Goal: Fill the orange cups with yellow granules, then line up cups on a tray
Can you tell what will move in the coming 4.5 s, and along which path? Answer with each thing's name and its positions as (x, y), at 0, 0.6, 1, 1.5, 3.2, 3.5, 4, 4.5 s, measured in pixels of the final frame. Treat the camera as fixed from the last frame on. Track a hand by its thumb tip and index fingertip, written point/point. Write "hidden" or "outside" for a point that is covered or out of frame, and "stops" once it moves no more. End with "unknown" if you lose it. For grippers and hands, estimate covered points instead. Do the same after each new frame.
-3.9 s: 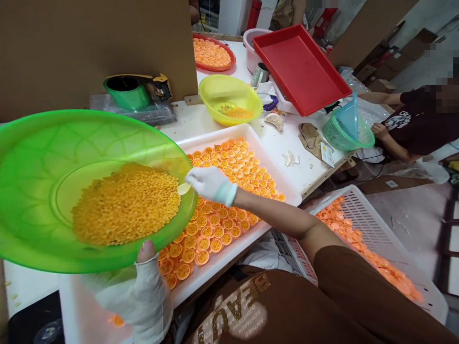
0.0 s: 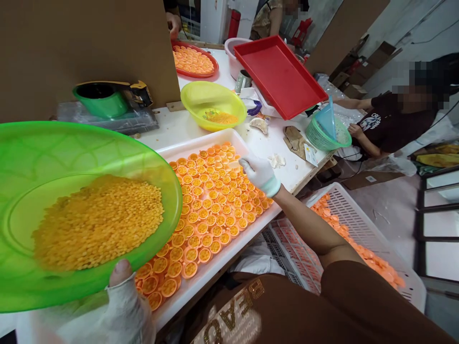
green bowl of yellow granules: (68, 215) (42, 213) (55, 214) (55, 215) (43, 215) stops
small white plastic spoon: (232, 165) (167, 201) (233, 160) (192, 176) (212, 166) (154, 211) (216, 164) (208, 157)
left hand: (141, 259)/(70, 267) (132, 261)/(54, 269) (137, 261)/(49, 267) (137, 261)/(54, 265) (135, 260)/(57, 267) (133, 261)/(57, 270) (134, 259)/(52, 264) (135, 258)/(50, 264)
right hand: (239, 162)/(237, 168) (179, 182)/(179, 189) (242, 151)/(240, 156) (200, 165)/(198, 173) (221, 155)/(220, 160) (155, 200)/(159, 206) (223, 153)/(221, 158) (214, 152)/(211, 157)

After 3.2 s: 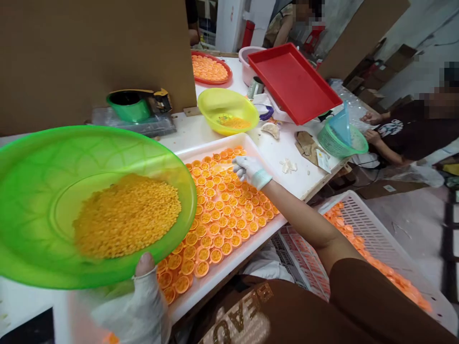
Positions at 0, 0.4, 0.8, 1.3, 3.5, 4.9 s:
small white plastic spoon: (226, 168) (172, 208) (230, 166) (223, 160) (228, 170) (231, 159)
right hand: (235, 158)/(234, 162) (174, 198)/(177, 204) (237, 156)/(235, 160) (229, 155)/(226, 160) (234, 159)/(232, 164) (240, 151)/(238, 155)

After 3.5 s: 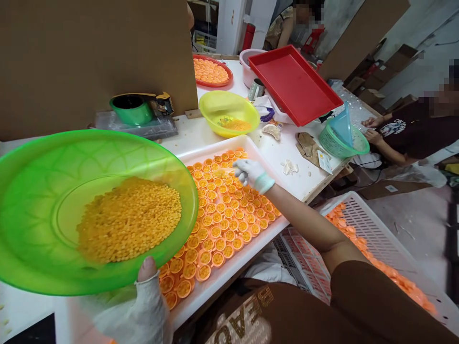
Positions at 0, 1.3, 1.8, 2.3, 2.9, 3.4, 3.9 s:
small white plastic spoon: (229, 172) (233, 162) (239, 153) (176, 206) (237, 150) (238, 145) (177, 211)
right hand: (235, 161)/(233, 166) (241, 153)/(239, 157) (249, 147)/(245, 150) (180, 194)/(181, 199) (243, 143)/(242, 147) (244, 141)/(242, 145) (182, 198)/(183, 202)

